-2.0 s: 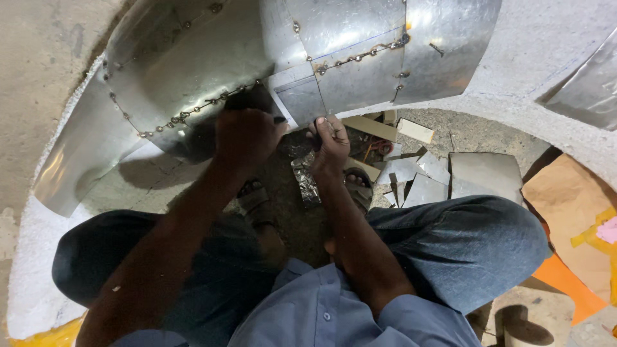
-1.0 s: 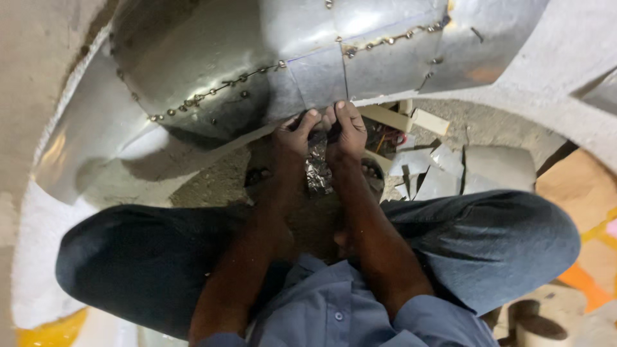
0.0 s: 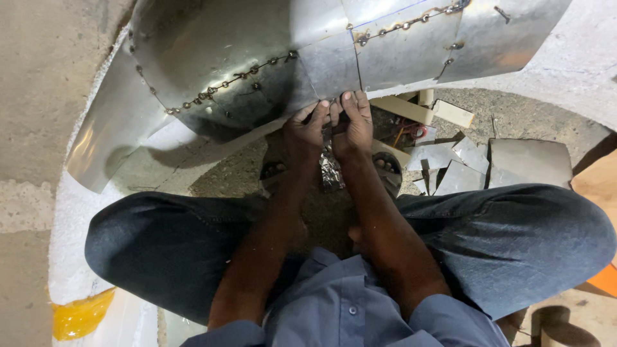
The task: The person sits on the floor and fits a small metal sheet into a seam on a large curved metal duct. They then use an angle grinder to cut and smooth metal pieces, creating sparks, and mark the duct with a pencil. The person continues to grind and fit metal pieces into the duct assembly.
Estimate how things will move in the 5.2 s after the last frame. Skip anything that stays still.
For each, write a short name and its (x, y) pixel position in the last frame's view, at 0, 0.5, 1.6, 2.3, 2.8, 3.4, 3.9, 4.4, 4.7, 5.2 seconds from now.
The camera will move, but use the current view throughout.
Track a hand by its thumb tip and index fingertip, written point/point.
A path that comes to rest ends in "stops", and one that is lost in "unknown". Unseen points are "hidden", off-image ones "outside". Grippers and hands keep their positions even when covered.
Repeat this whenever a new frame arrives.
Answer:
small curved metal sheet: (330, 67) (333, 66) (331, 66) (326, 64) (322, 65) (330, 65) (335, 65) (340, 64) (328, 63) (291, 71)
left hand: (324, 104)/(326, 102) (315, 104)/(316, 104) (317, 107)/(319, 103) (314, 103)/(316, 99) (312, 101)/(315, 101) (319, 103)/(315, 102) (323, 102)/(321, 101) (324, 97)/(320, 97) (317, 99)/(314, 98) (291, 97)/(278, 91)
right hand: (346, 87)/(353, 84) (344, 91)/(355, 87) (345, 89)/(352, 87) (342, 89)/(350, 86) (341, 92)/(348, 89) (345, 93)/(352, 90) (347, 91)/(352, 91) (348, 90)/(355, 87) (365, 119)/(367, 114) outside

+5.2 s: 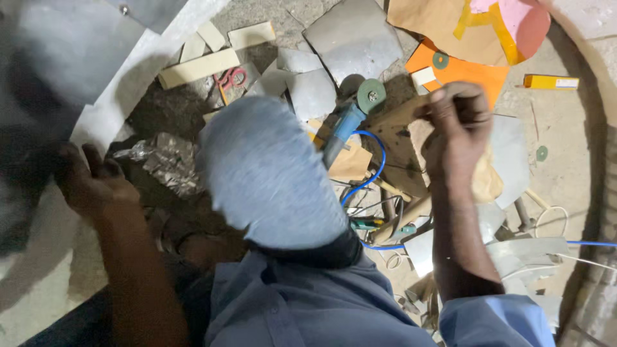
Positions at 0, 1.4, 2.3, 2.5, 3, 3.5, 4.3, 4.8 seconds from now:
small curved metal sheet: (39, 125) (64, 89) (37, 106) (35, 105) (42, 103) (43, 100) (47, 102) (51, 98)
orange ballpoint pen: hidden outside (38, 113) (38, 107) (51, 117) (87, 126) (122, 131) (142, 128)
left hand: (66, 151)/(56, 151) (94, 133)/(96, 134) (83, 141)/(83, 142) (82, 141)/(88, 141) (86, 142)/(88, 143) (84, 143)/(91, 139) (84, 142)/(82, 142) (83, 138)/(81, 138)
right hand: (440, 93)/(447, 95) outside (12, 107)/(16, 100) (19, 102)/(33, 102) (32, 109)/(44, 113) (75, 118)/(79, 122) (113, 124)/(111, 121) (135, 122)/(137, 125)

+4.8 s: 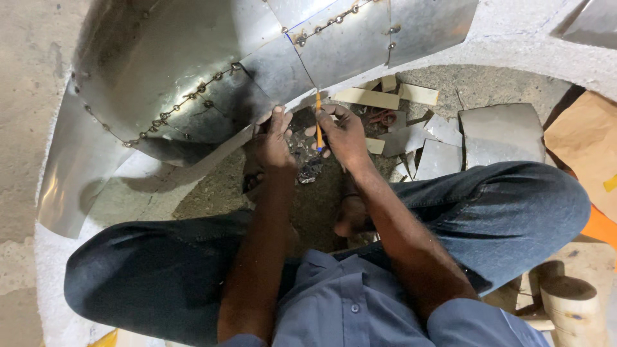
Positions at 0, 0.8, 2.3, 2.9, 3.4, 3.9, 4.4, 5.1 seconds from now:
small curved metal sheet: (278, 70) (288, 68) (297, 64) (286, 63) (289, 68) (287, 69) (304, 95) (316, 124)
orange ballpoint pen: (319, 120) (316, 131) (335, 101) (310, 88) (331, 116) (337, 116) (342, 117) (348, 118)
dark flat metal file: (264, 126) (273, 123) (279, 120) (273, 124) (272, 123) (276, 123) (289, 128) (360, 123)
left hand: (276, 106)/(271, 104) (280, 103)/(277, 104) (282, 96)/(277, 99) (280, 103)/(276, 102) (280, 103)/(277, 104) (281, 102)/(277, 102) (299, 117)/(291, 105) (295, 138)/(285, 129)
right hand: (319, 114)/(316, 117) (314, 132)/(309, 123) (332, 115)/(330, 109) (309, 95)/(304, 93) (329, 119)/(326, 120) (321, 113)/(321, 105) (305, 114)/(303, 100) (348, 119)/(356, 109)

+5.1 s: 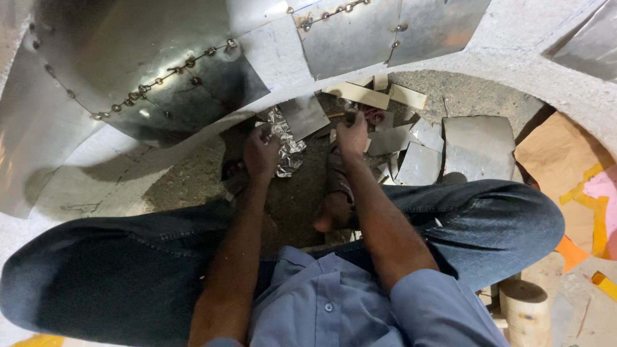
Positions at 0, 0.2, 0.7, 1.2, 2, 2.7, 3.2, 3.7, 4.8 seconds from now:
small curved metal sheet: (305, 117) (305, 117) (305, 113) (315, 120) (379, 185) outside outside outside (467, 275)
dark flat metal file: (349, 120) (337, 126) stops
crumpled aluminium foil: (284, 145) (284, 145) (284, 145) (284, 145) (284, 145) (305, 182) (386, 163) (488, 138) (505, 122)
left hand: (283, 128)/(273, 117) (306, 138)/(305, 127) (313, 128)/(310, 126) (290, 110)/(293, 113) (395, 173)/(379, 149) (304, 176)/(323, 151) (346, 183)/(359, 181) (527, 139)/(537, 130) (510, 275)/(475, 259)
right hand: (339, 113)/(347, 105) (328, 117)/(332, 105) (326, 220)/(326, 204) (329, 239)/(317, 221) (435, 209)/(419, 178) outside outside outside (451, 336)/(443, 311)

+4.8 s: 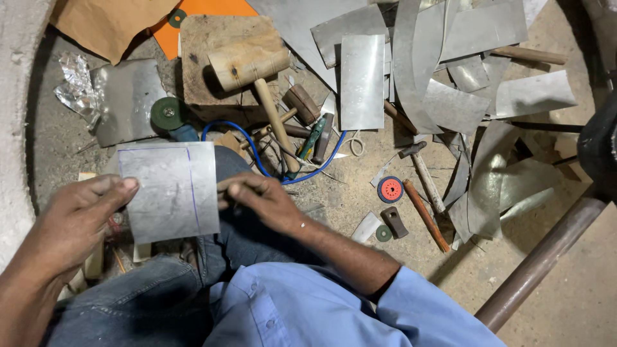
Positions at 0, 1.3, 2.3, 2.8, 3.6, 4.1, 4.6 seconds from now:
small curved metal sheet: (170, 191) hidden hidden hidden outside outside outside
large pale wooden mallet: (249, 63) (428, 152) (433, 163) stops
blue angle grinder: (181, 130) (181, 130) (181, 130) (181, 130) (186, 141) (188, 135) (244, 138)
green welding torch with blue hose: (312, 139) (312, 139) (329, 144) (414, 195) (382, 190) stops
right hand: (235, 190)/(225, 190) (400, 171)/(420, 161) (326, 189)/(314, 176) (420, 222)/(411, 216) (200, 163)/(202, 138) (183, 158)/(202, 155) (253, 158)/(252, 139)

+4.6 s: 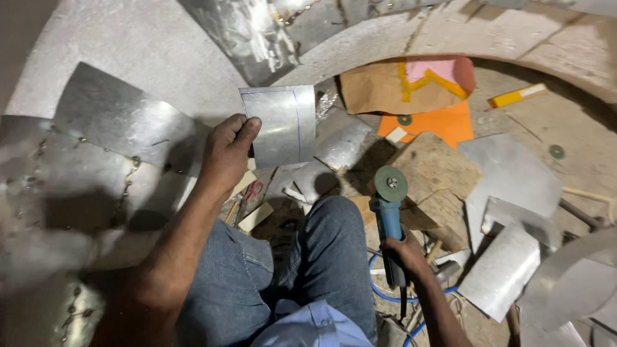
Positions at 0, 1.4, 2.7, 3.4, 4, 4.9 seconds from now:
small curved metal sheet: (280, 125) (442, 204) (440, 202) (435, 206) (437, 209) (443, 212)
blue angle grinder: (389, 222) outside outside outside (448, 322) (439, 296)
left hand: (258, 121)/(257, 139) (431, 230)/(431, 214) outside (408, 221)/(442, 183) (408, 223)/(441, 186) (413, 227)/(442, 187)
right hand: (384, 240)/(389, 226) outside outside outside (451, 314)/(446, 317) (444, 288)/(447, 296)

